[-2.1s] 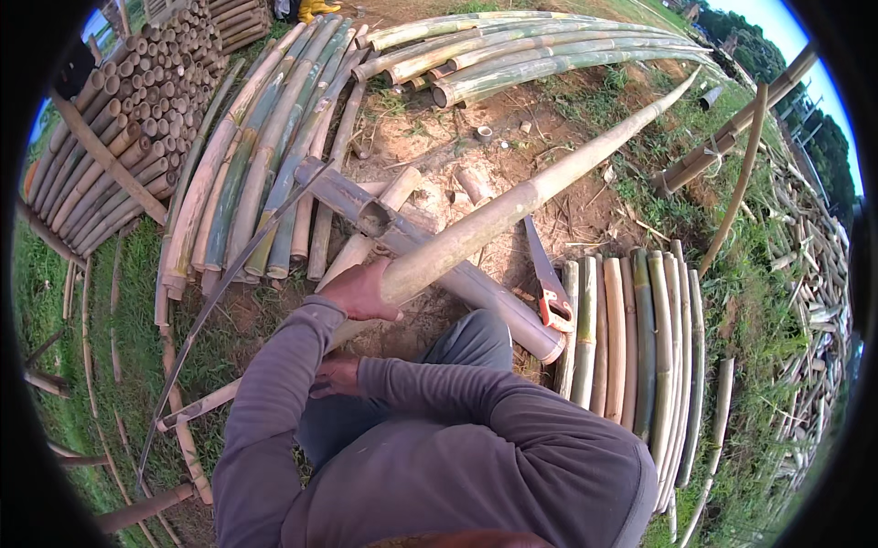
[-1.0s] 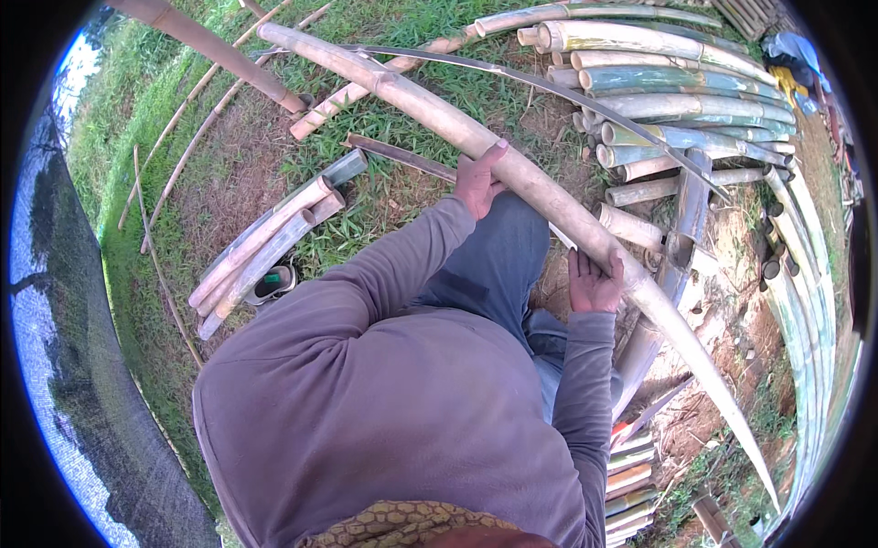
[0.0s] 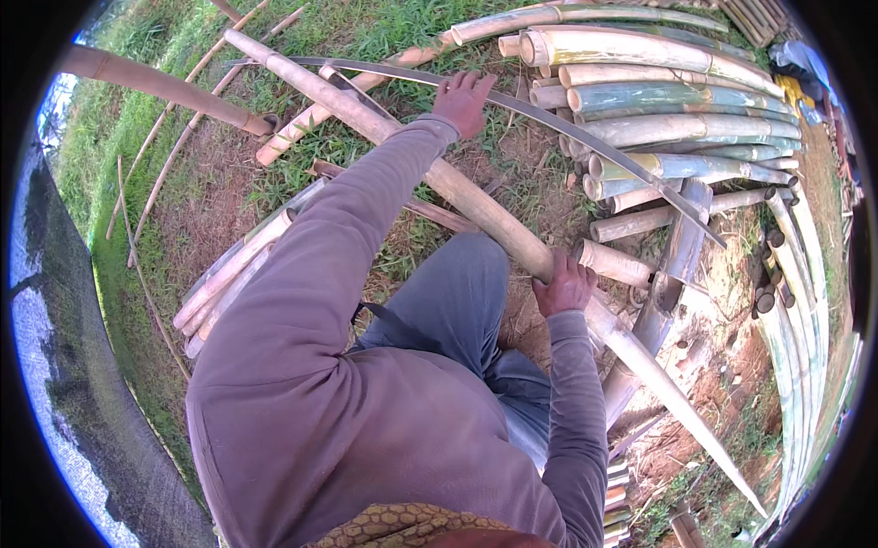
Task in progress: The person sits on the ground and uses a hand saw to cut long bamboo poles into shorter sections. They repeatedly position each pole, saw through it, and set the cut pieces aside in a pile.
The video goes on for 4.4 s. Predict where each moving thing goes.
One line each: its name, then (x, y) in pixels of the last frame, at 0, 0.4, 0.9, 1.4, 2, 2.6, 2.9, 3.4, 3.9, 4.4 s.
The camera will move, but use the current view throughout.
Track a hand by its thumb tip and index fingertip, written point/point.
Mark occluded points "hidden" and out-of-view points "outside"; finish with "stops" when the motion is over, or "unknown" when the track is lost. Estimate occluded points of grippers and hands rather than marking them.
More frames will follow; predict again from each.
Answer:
tan bamboo pole: (460, 192) (448, 188) (471, 227) (332, 263) (368, 246) (368, 246) (368, 246) (501, 216) (581, 257) (663, 336)
thin bamboo measuring strip: (508, 101) (498, 86) (526, 87) (465, 153) (412, 155) (378, 140) (380, 141) (425, 145) (441, 153) (469, 170)
left hand: (482, 114)/(492, 76) (489, 94)/(496, 81) (596, 141)/(625, 147) (532, 219)/(562, 232) (385, 132)/(414, 122) (340, 108)/(350, 100) (340, 111)/(349, 103) (411, 182)/(450, 135) (468, 217)/(499, 185) (504, 237)/(529, 211)
right hand: (536, 281)/(555, 252) (549, 295)/(572, 263) (549, 277)/(576, 253) (625, 365)/(649, 341) (574, 352)/(590, 329) (530, 290)/(532, 275) (526, 289)/(529, 272) (551, 259)/(560, 244) (550, 247)/(556, 239) (628, 413)/(636, 415)

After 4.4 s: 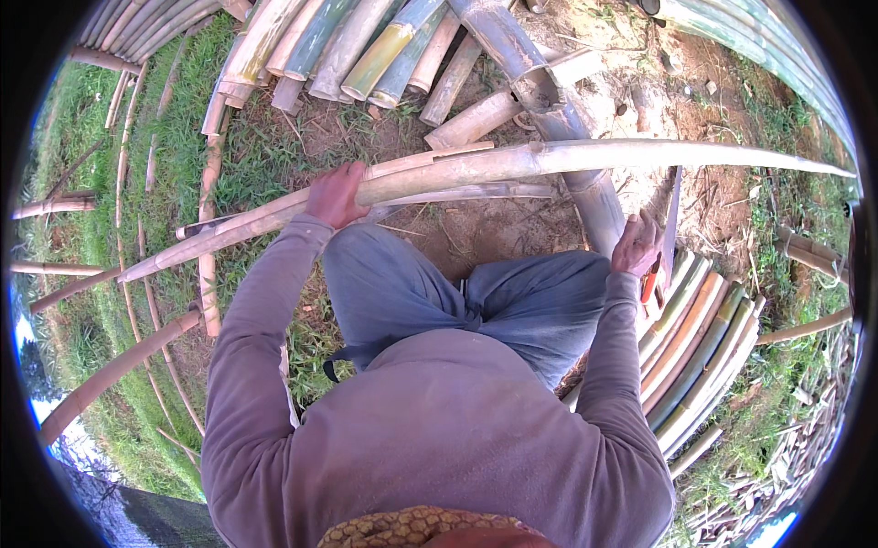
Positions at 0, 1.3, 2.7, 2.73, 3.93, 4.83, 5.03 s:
tan bamboo pole: (391, 185) (312, 209) (404, 232) (405, 231) (423, 192) (472, 155) (475, 155)
thin bamboo measuring strip: (302, 197) (289, 188) (352, 167) (352, 165) (303, 243) stops
orange-handled hand saw: (665, 253) (678, 271) (596, 316) (597, 313) (632, 271) (626, 218) (624, 217)
left hand: (369, 208)/(361, 173) (482, 150)/(484, 132) (469, 167)/(468, 130) (469, 167)/(468, 130) (500, 154)/(504, 123) (569, 124)/(540, 115) (571, 127)/(540, 118)
right hand: (632, 217)/(643, 211) (672, 287)/(679, 276) (597, 373)/(600, 367) (597, 371)/(600, 365) (631, 316)/(634, 296) (616, 268)/(630, 246) (616, 270)/(631, 249)

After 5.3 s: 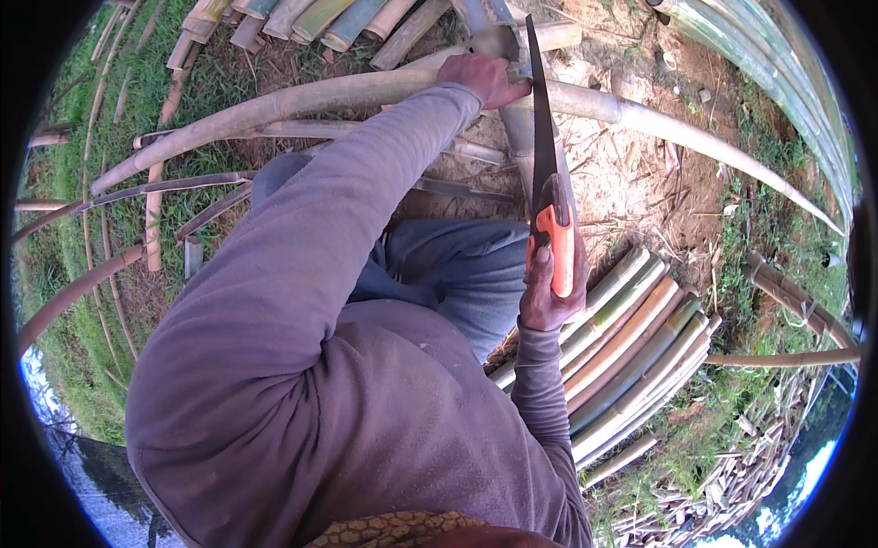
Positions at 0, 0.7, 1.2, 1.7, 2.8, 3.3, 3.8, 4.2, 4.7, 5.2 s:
tan bamboo pole: (377, 88) (376, 90) (350, 92) (364, 74) (364, 71) (362, 70) (361, 72) (364, 68) stops
orange-handled hand saw: (549, 181) (548, 229) (549, 142) (572, 129) (572, 213) (568, 227) (573, 226) (576, 103) (579, 69) (579, 82)
left hand: (530, 90)/(496, 78) (527, 88)/(497, 78) (472, 106)/(470, 65) (465, 93)/(472, 65) (464, 93)/(469, 63) (462, 92)/(467, 62) (461, 92)/(468, 64) (465, 89)/(473, 60) stops
right hand: (543, 252)/(569, 231) (542, 287)/(565, 259) (546, 202)/(562, 184) (573, 175)/(590, 162) (577, 270)/(594, 244) (568, 283)/(588, 257) (578, 284)/(589, 256) (587, 153)/(597, 138) (590, 100)/(594, 92) (588, 125)/(597, 114)

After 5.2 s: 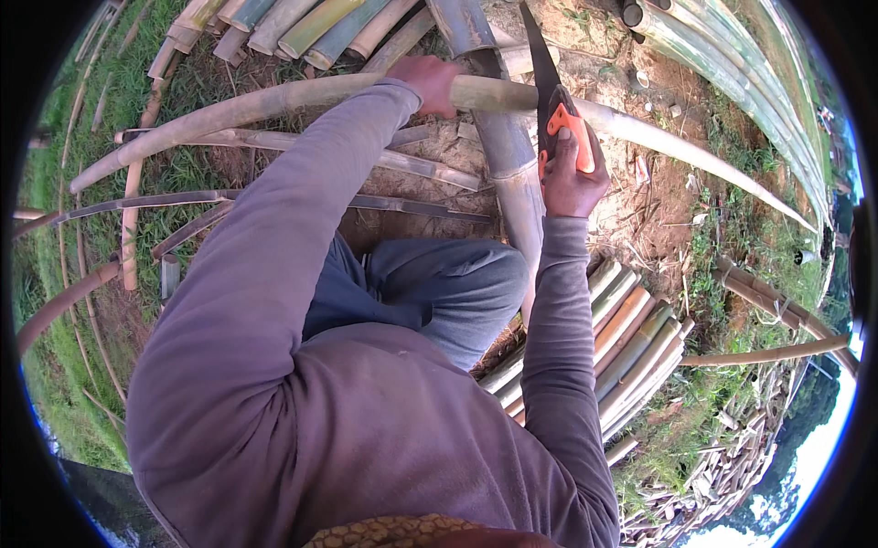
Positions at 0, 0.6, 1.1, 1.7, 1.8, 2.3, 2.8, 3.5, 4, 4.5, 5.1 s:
orange-handled hand saw: (554, 103) (553, 100) (552, 118) (553, 96) (548, 138) (551, 102) (552, 104) (545, 160) (545, 118) (547, 100) (548, 102)
right hand: (562, 144)/(570, 133) (560, 149)/(566, 137) (562, 172)/(568, 159) (563, 129)/(567, 119) (558, 181)/(564, 166) (559, 139)/(564, 129) (562, 140)/(566, 128) (550, 207)/(562, 189) (549, 163)/(559, 150) (556, 136)/(561, 126) (555, 132)/(561, 122)

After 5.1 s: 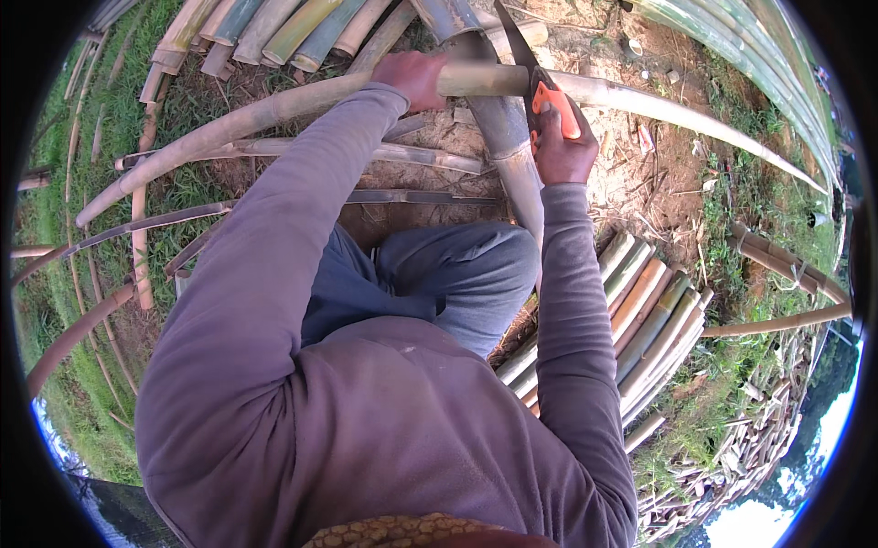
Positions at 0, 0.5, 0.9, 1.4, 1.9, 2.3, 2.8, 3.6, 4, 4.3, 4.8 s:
tan bamboo pole: (338, 90) (339, 90) (335, 95) (333, 97) (333, 99) (316, 97) (313, 100) (297, 105) (298, 100) (301, 96) (296, 102)
orange-handled hand saw: (538, 79) (537, 71) (539, 156) (541, 219) (529, 97) (508, 98) (509, 80) (502, 169) (500, 155) (503, 100) (501, 148)
left hand: (437, 98)/(439, 70) (436, 100)/(437, 71) (434, 101)/(434, 74) (434, 105)/(434, 73) (428, 103)/(431, 73) (407, 101)/(410, 66) (409, 102)/(410, 70) (400, 104)/(398, 68) (400, 101)/(397, 69) stops
right hand: (549, 108)/(554, 98) (546, 111)/(552, 100) (550, 202)/(561, 182) (550, 260)/(562, 234) (529, 136)/(538, 123) (510, 146)/(524, 129) (508, 123)/(526, 109) (496, 213)/(522, 190) (493, 198)/(517, 177) (494, 152)/(517, 135) (494, 187)/(518, 168)

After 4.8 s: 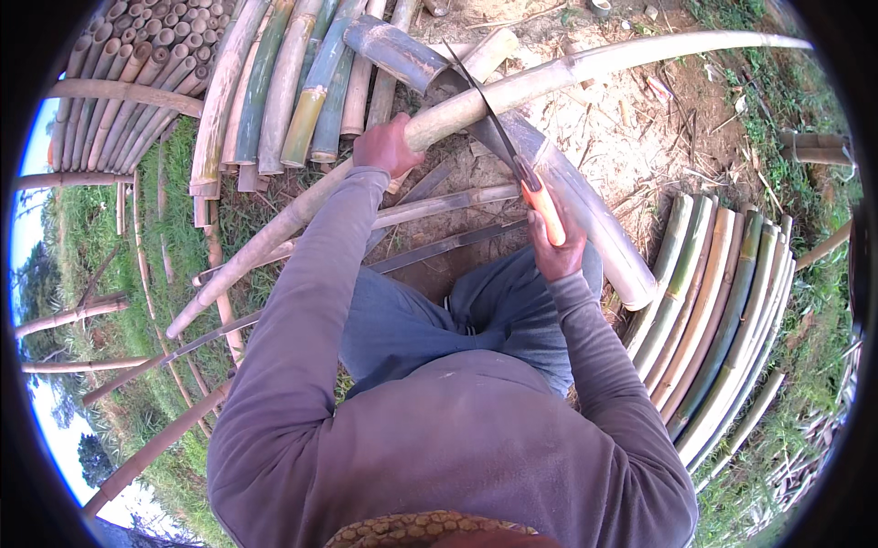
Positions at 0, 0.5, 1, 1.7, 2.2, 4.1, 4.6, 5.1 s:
tan bamboo pole: (329, 186) (330, 187) (348, 234) (312, 274) (333, 278) (267, 142) (220, 121) (235, 85)
orange-handled hand saw: (520, 164) (524, 179) (670, 226) (655, 228) stops
left hand: (420, 149)/(405, 123) (415, 161)/(403, 127) (456, 215)/(446, 182) (442, 255)/(380, 204) (278, 275)/(289, 264) (303, 276)/(284, 264) (215, 221)/(211, 218) (226, 178)/(211, 192)
right hand: (527, 204)/(542, 178) (534, 229)/(551, 204) (649, 241)/(679, 231) (609, 227)/(615, 198) (694, 228)/(714, 214) (311, 240)/(329, 220) (514, 252)/(522, 236) (508, 257)/(520, 235)

